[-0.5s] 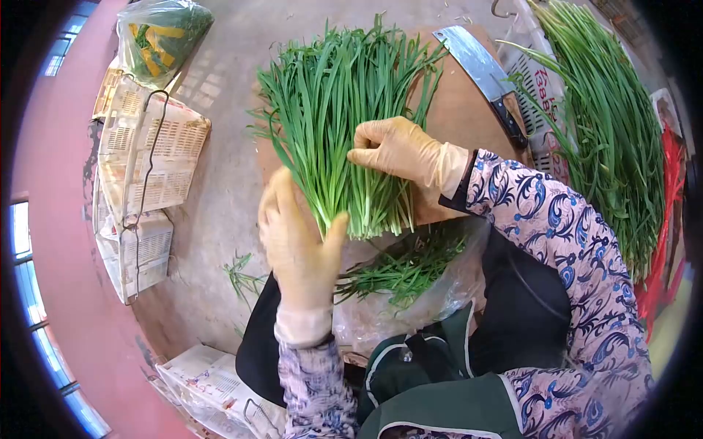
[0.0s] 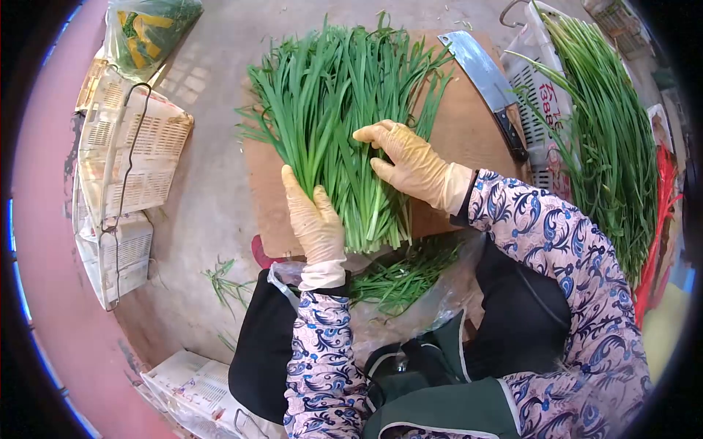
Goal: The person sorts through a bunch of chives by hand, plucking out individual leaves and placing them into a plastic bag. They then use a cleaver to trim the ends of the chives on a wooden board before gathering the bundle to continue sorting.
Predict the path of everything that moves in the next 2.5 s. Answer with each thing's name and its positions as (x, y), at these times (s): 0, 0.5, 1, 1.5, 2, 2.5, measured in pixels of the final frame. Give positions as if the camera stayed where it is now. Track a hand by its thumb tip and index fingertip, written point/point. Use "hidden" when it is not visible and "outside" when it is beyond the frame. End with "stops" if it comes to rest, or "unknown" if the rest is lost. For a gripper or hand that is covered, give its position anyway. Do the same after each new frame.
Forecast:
single chive leaf: hidden hidden hidden hidden (364, 97) (414, 96)
left hand: (319, 190)/(286, 168) (311, 189)/(291, 166) (316, 189)/(292, 164) (315, 188)/(292, 164) (314, 190)/(292, 165) (359, 183)/(308, 159)
right hand: (378, 160)/(362, 137) (360, 154)/(343, 130) (336, 125)/(356, 116) (342, 120)/(358, 112) (371, 115)/(373, 119) (386, 132)/(377, 125)

